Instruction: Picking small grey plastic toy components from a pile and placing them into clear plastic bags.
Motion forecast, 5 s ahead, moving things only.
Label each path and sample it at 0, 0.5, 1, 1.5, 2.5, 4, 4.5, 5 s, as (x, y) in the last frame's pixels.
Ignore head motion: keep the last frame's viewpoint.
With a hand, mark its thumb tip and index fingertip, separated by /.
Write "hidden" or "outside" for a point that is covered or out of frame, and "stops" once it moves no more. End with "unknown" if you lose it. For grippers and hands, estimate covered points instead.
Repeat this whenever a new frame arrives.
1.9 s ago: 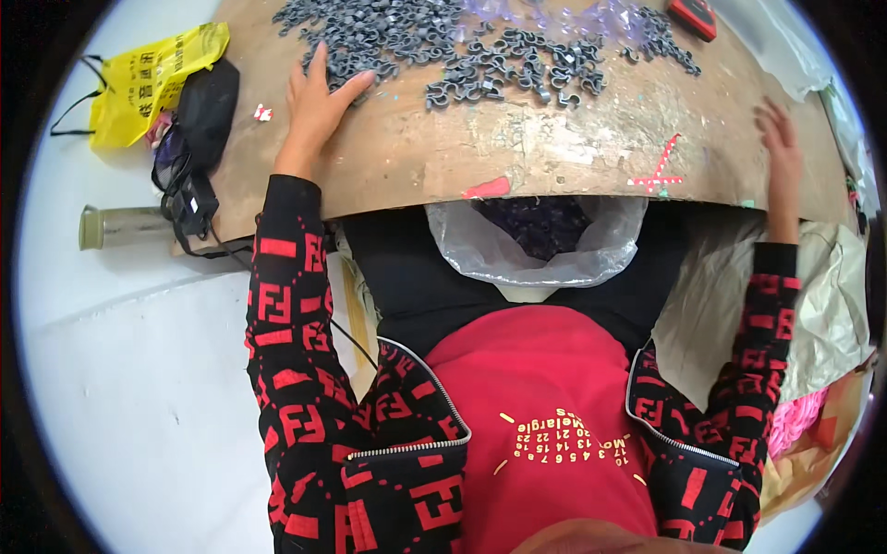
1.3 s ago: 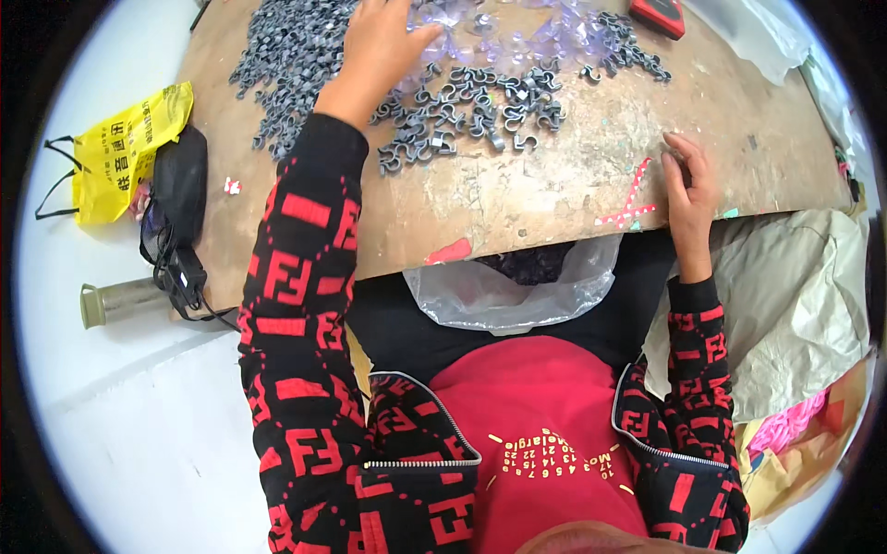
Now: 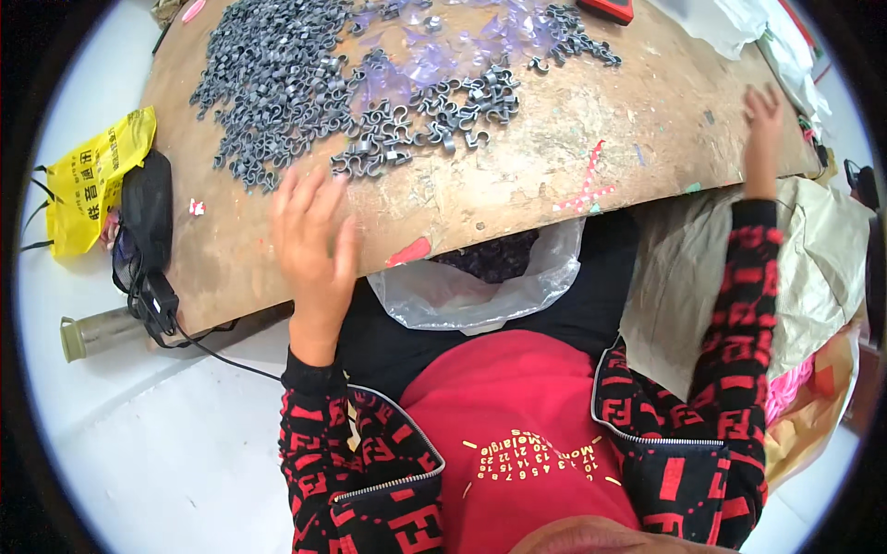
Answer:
grey plastic clip: hidden hidden hidden hidden hidden (402, 190) (496, 236) (520, 161)
left hand: (345, 222)/(340, 185) (328, 228)/(323, 199) (329, 229)/(320, 201) (344, 249)/(343, 228) (446, 295)/(442, 270) (391, 203)/(384, 181) (471, 253)/(471, 226) (364, 99)/(351, 92)
right hand: (730, 82)/(739, 72) (708, 22)/(707, 0) (435, 5)/outside (471, 63)/(466, 53) (559, 255)/(544, 237) (447, 150)/(432, 133) (513, 240)/(504, 218) (531, 171)/(530, 155)

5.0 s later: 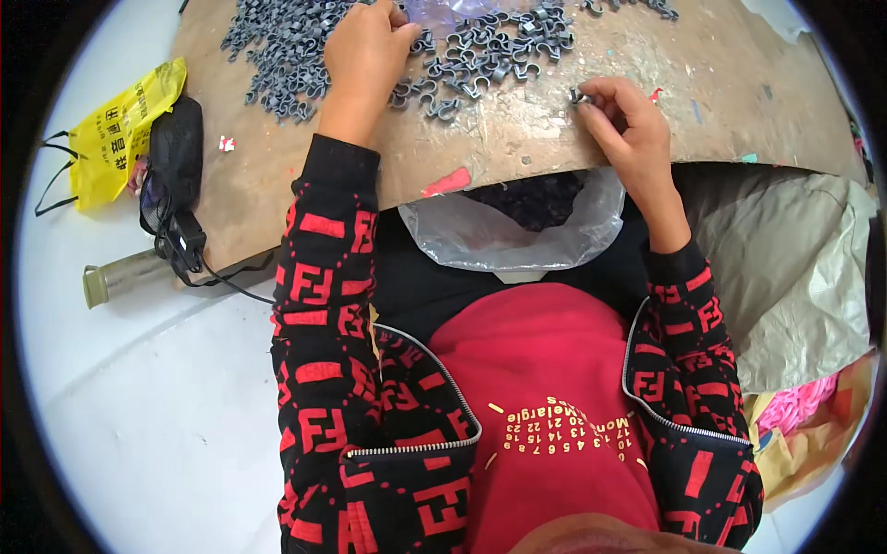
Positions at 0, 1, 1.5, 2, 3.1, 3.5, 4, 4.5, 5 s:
grey plastic clip: (578, 96) (579, 167) (593, 169) (595, 191) (585, 181) (585, 175) (584, 179) (580, 179) (573, 197)
translucent purple suction cup: hidden (556, 152) (562, 160) (570, 191) (555, 185) (558, 190) (559, 192) (558, 196) (556, 205)
left hand: (412, 24)/(398, 18) (548, 168)/(542, 118) (560, 172)/(558, 129) (581, 202)/(582, 169) (551, 183)/(555, 172) (554, 185)/(558, 179) (555, 190)/(559, 184) (554, 193)/(561, 188) (546, 202)/(551, 200)
right hand: (589, 107)/(589, 90) (584, 176)/(578, 142) (601, 182)/(595, 153) (602, 204)/(595, 178) (589, 196)/(580, 174) (589, 189)/(579, 159) (590, 190)/(587, 169) (590, 191)/(583, 168) (584, 200)/(583, 178)

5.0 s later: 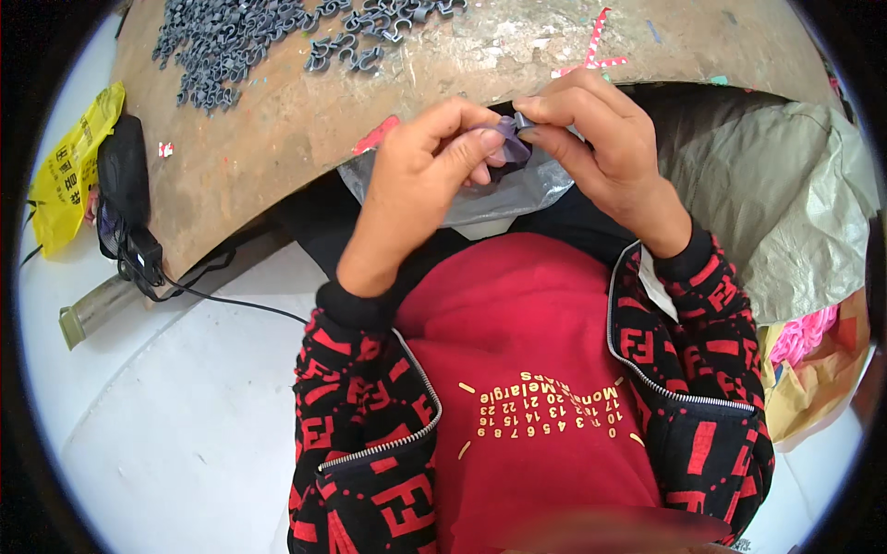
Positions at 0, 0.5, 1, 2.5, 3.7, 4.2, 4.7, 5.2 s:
grey plastic clip: (523, 125) (492, 139) (492, 151) (481, 147) hidden hidden hidden hidden
translucent purple suction cup: (504, 137) (477, 145) (475, 162) (460, 168) hidden hidden hidden hidden
grey plastic clip: hidden hidden hidden hidden hidden (371, 61) (350, 74) (449, 82)
left hand: (492, 135)/(498, 133) (457, 140)/(461, 132) (460, 163)/(464, 151) (449, 163)/(452, 152) (420, 182)/(423, 148) (362, 78)/(358, 63) (348, 87)/(343, 77) (416, 97)/(399, 55)
right hand: (537, 127)/(529, 101) (507, 150)/(494, 121) (503, 163)/(499, 144) (487, 166)/(483, 141) unknown

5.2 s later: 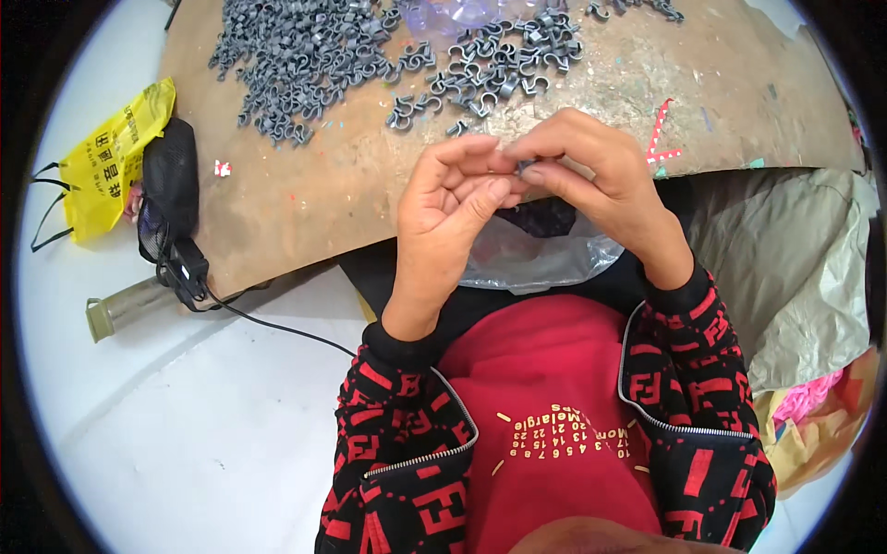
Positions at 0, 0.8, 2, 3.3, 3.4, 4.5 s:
grey plastic clip: (524, 168) (561, 112) (561, 198) (570, 197) (570, 197) (577, 204)
translucent purple suction cup: hidden (367, 35) (540, 204) (549, 208) (546, 208) (551, 216)
left hand: (497, 178)/(483, 136) (357, 30)/(352, 19) (540, 203)/(539, 189) (546, 207)/(555, 205) (542, 204)/(550, 199) (549, 214)/(555, 207)
right hand: (538, 170)/(522, 152) (575, 125)/(565, 109) (574, 207)/(568, 186) (586, 196)/(572, 184) (578, 203)/(570, 188) (591, 208)/(581, 207)

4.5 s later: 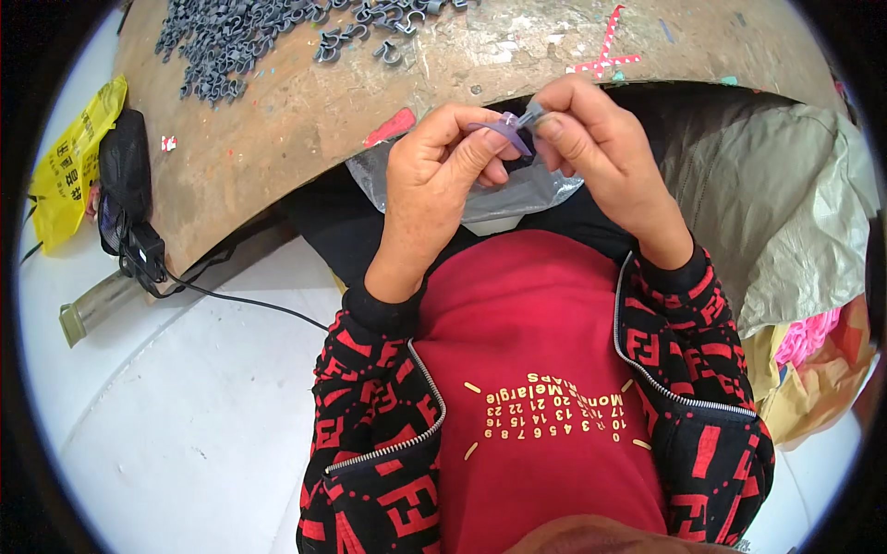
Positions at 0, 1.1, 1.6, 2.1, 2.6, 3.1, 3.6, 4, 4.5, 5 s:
grey plastic clip: (532, 115) (502, 144) (516, 193) (525, 177) (521, 171) (517, 172) (508, 181) (521, 198) hidden hidden
translucent purple suction cup: (502, 133) (478, 161) (500, 195) (503, 191) (498, 186) (500, 187) (485, 199) (505, 217) (474, 170) hidden
left hand: (497, 130)/(506, 124) (471, 159)/(471, 152) (493, 183)/(501, 190) (488, 190)/(488, 177) (486, 177)/(488, 171) (486, 195)/(488, 172) (487, 203)/(485, 195) (509, 226)/(504, 204) (461, 180)/(461, 158) outside
right hand: (549, 117)/(539, 121) (510, 160)/(501, 133) (534, 208)/(534, 181) (535, 187)/(521, 156) (518, 191)/(510, 164) (521, 187)/(508, 154) (514, 201)/(501, 168) (527, 208)/(516, 180) (529, 60)/(512, 36) (507, 31)/(501, 14)

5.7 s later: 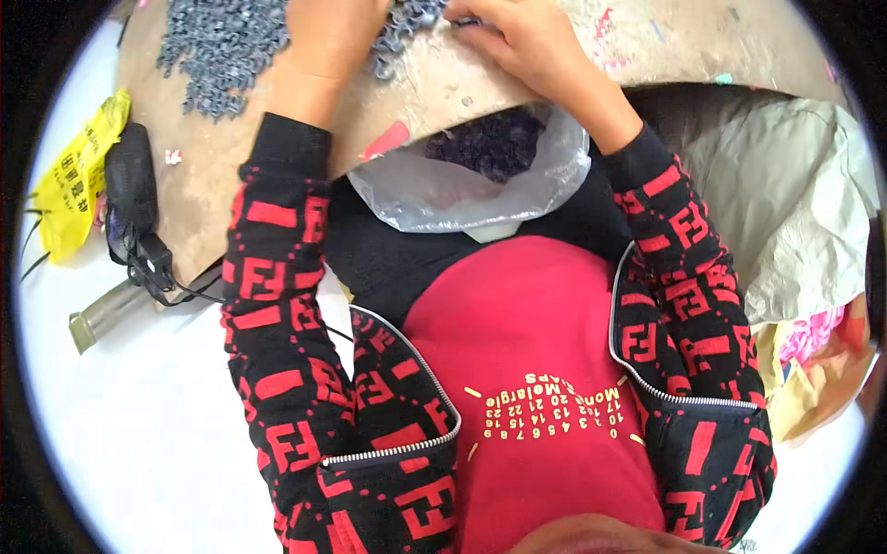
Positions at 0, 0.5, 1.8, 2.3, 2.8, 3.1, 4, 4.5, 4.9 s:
grey plastic clip: (466, 19) (510, 51) (522, 110) (520, 109) (540, 114) (523, 119) (511, 127) (508, 146) (514, 153)
translucent purple suction cup: hidden (447, 72) (494, 118) (496, 127) (495, 132) (493, 135) (496, 148) (488, 153) (481, 168)
left hand: outside (425, 77)/(423, 75) (493, 124)/(480, 96) (492, 118)/(502, 106) (492, 130)/(499, 123) (492, 132)/(499, 123) (487, 141)/(481, 136) (484, 139)/(485, 159) (468, 158)/(483, 181)
right hand: (469, 25)/(463, 9) (529, 60)/(512, 32) (538, 116)/(525, 81) (536, 124)/(523, 86) (560, 118)/(537, 78) (540, 125)/(519, 90) (529, 133)/(518, 110) (523, 150)/(506, 130) (523, 171)/(510, 143)

